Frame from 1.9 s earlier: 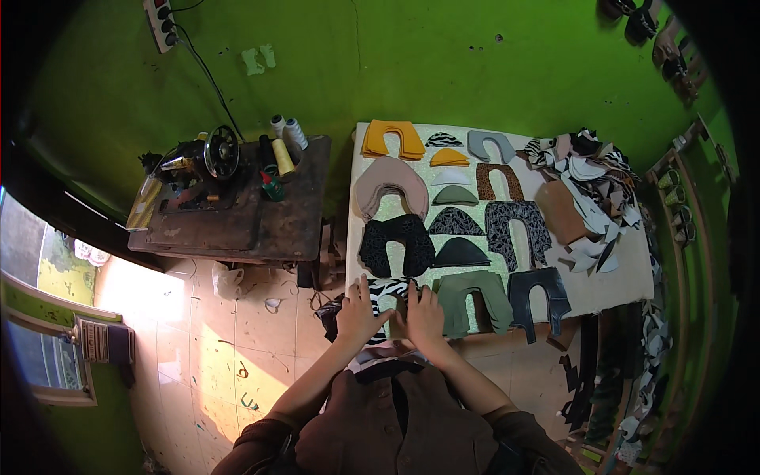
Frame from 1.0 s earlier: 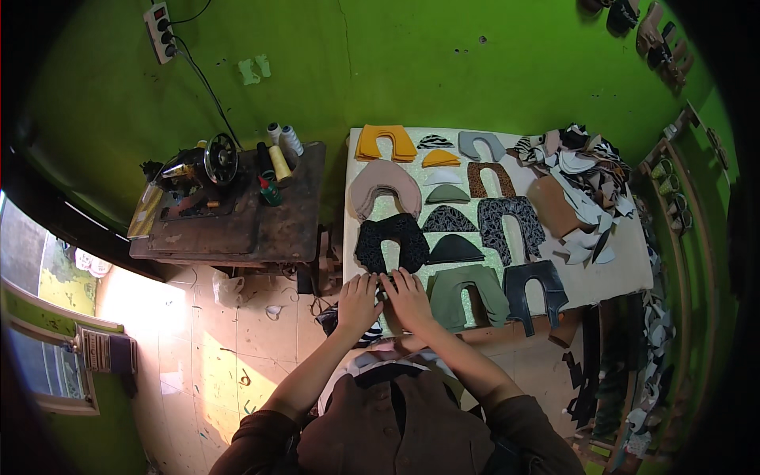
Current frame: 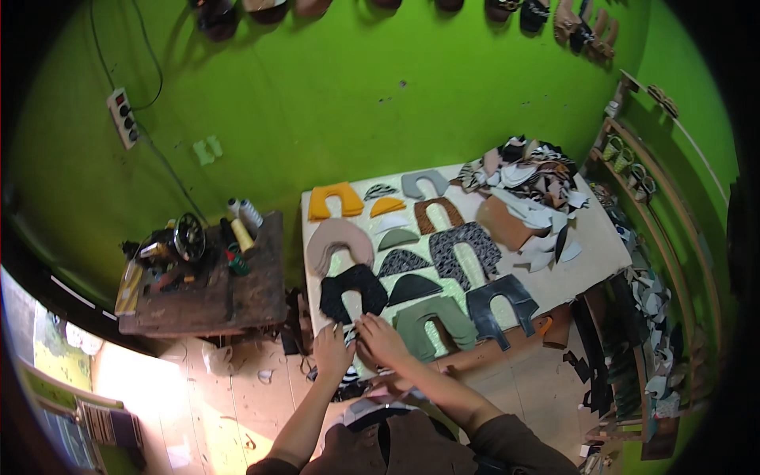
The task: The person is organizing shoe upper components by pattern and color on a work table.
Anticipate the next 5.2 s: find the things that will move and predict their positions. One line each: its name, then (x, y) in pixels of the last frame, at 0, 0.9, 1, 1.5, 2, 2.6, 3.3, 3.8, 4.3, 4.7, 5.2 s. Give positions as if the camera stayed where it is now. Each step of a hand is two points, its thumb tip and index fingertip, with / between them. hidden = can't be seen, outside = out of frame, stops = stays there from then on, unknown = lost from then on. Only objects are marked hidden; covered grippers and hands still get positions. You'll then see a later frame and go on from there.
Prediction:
zebra-print U-shaped shoe upper: hidden hidden hidden (531, 194) (531, 194) (530, 196) (543, 206) (531, 248) (502, 245) (473, 249) (478, 238)
zebra-print U-shaped shoe upper: hidden hidden hidden hidden hidden hidden hidden hidden hidden (515, 211) (527, 181)
left hand: (353, 342)/(340, 325) (495, 272)/(489, 266) (498, 269)/(493, 262) (494, 269)/(490, 263) (516, 265)/(511, 260) (537, 225)/(531, 220) (558, 203)/(546, 191) (540, 228)/(541, 232) (516, 245)/(518, 246) (496, 241)/(498, 239) (492, 227)/(497, 227)
right hand: (361, 342)/(359, 323) (501, 276)/(500, 268) (510, 267)/(508, 259) (540, 256)/(538, 248) (566, 243)/(564, 236) (550, 185)/(549, 178) (581, 186)/(577, 182) (559, 227)/(554, 228) (547, 228)/(541, 221) (517, 227)/(512, 217) (548, 191)/(545, 192)

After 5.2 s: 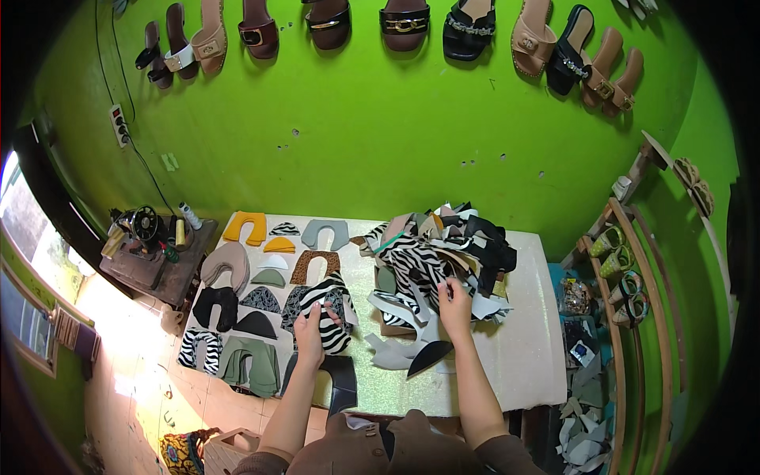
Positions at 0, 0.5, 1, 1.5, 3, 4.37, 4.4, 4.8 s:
zebra-print U-shaped shoe upper: (329, 306) (339, 303) (348, 296) (369, 325) (353, 330) (353, 365) (348, 369) (301, 365)
zebra-print U-shaped shoe upper: (418, 264) (421, 263) (411, 261) (390, 290) (360, 321) (353, 359) (348, 363) (302, 360)
left hand: (316, 303)/(328, 304) (318, 289)/(341, 291) (330, 281)/(351, 286) (343, 292)/(375, 299) (336, 314)/(356, 327) (327, 391)/(334, 383) (322, 393)/(329, 385) (276, 388)/(278, 380)
right hand: (444, 283)/(444, 283) (464, 273)/(463, 267) (449, 276)/(449, 266) (416, 292)/(420, 285) (375, 324)/(375, 301) (379, 384)/(375, 380) (374, 385)/(369, 382) (330, 388)/(326, 382)

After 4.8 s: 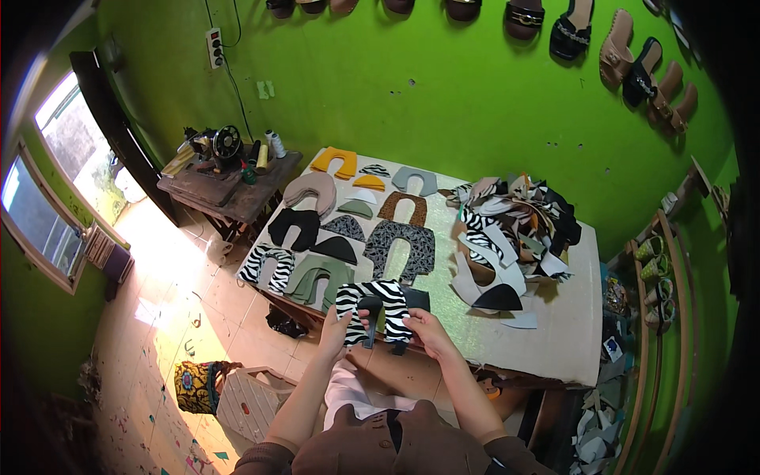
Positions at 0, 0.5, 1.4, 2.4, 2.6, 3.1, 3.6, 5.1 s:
zebra-print U-shaped shoe upper: (372, 298) (304, 256) (274, 256) (280, 260) (273, 255) stops
zebra-print U-shaped shoe upper: (372, 293) (305, 252) (275, 254) (281, 257) (274, 252) stops
left hand: (350, 311)/(353, 304) (287, 270)/(294, 262) (267, 270)/(264, 258) (283, 267)/(284, 257) (280, 268)/(280, 250) (275, 276)/(277, 257) (281, 269)/(283, 252) (446, 309)/(449, 293)
right hand: (404, 319)/(400, 314) (340, 281)/(337, 279) (294, 288)/(304, 279) (294, 273)/(298, 262) (286, 271)/(294, 256) (281, 280)/(292, 260) (289, 278)/(294, 259) (493, 308)/(509, 287)

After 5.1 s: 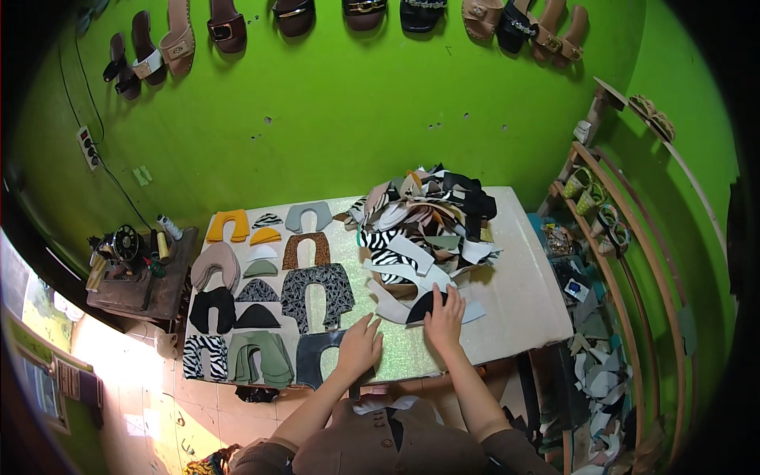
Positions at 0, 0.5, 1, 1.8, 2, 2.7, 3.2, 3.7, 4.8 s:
black half-moon toe piece: (423, 308) (420, 316) (414, 334) (338, 331) (296, 327) (256, 317) (260, 318) (254, 317) (254, 317)
black U-shaped uppers with white backing: (406, 292) (406, 292) (406, 292) (406, 292) (406, 292) (406, 292) (406, 292) (406, 292) (413, 311)
left hand: (381, 337)/(377, 321) (385, 334)/(384, 324) (406, 336)/(400, 315) (330, 351)/(326, 340) (288, 345)/(286, 336) (250, 329)/(247, 321) (252, 328)/(250, 328) (269, 322)/(267, 322) (398, 332)/(389, 312)
right hand: (430, 314)/(437, 288) (435, 315)/(440, 307) (426, 339)/(430, 333) (363, 338)/(359, 323) (324, 339)/(318, 324) (281, 329)/(276, 318) (282, 327)/(279, 322) (312, 327)/(303, 316) (433, 304)/(422, 292)

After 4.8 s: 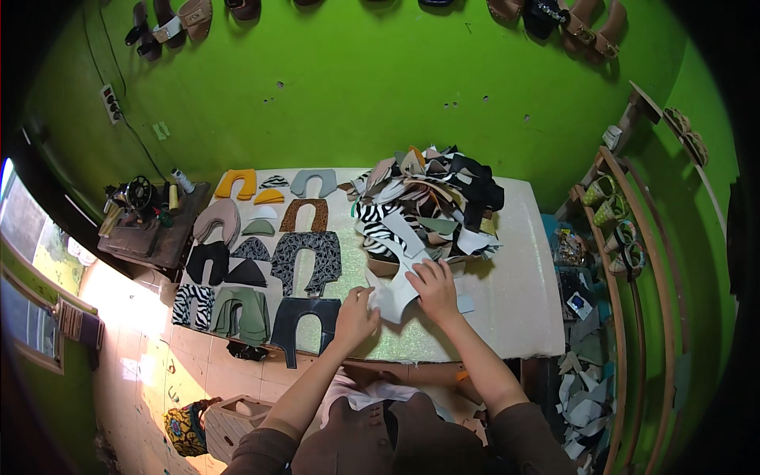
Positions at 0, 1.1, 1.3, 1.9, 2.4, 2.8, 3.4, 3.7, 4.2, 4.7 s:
black U-shaped uppers with white backing: (398, 292) (395, 249) (392, 246) (389, 263) (365, 260) (327, 273) (308, 313) stops
left hand: (380, 310)/(374, 289) (368, 278)/(378, 272) (328, 263)/(371, 262) (329, 270)/(372, 277) (316, 286)/(355, 291) (288, 287)/(319, 295) (293, 326)/(286, 334) (294, 314)/(283, 309) (321, 332)/(318, 301) (315, 322)/(313, 302)
right hand: (421, 289)/(411, 274) (431, 256)/(432, 239) (439, 247)/(441, 233) (427, 259)/(423, 247) (405, 256)/(403, 247) (374, 279)/(364, 270) (346, 316)/(358, 303) (343, 313)/(359, 292) (330, 324)/(336, 298) (328, 320)/(332, 299)

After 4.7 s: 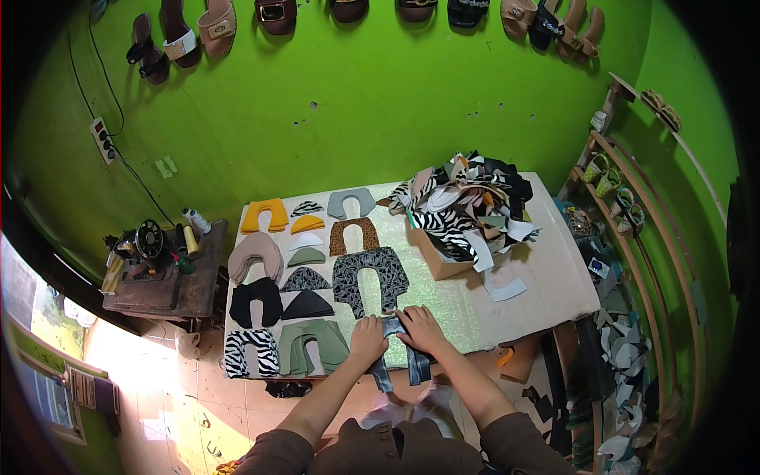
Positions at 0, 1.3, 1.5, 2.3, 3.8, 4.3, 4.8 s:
left hand: (386, 340)/(380, 321) (390, 348)/(377, 323) (391, 347)/(378, 322) (449, 295)/(443, 280) (427, 263)/(423, 252) (439, 252)/(423, 238) (458, 242)/(442, 222)
right hand: (399, 334)/(400, 312) (402, 339)/(402, 318) (403, 338)/(403, 318) (469, 293)/(463, 284) (444, 244)/(446, 241) (461, 230)/(453, 213) (449, 223)/(443, 216)

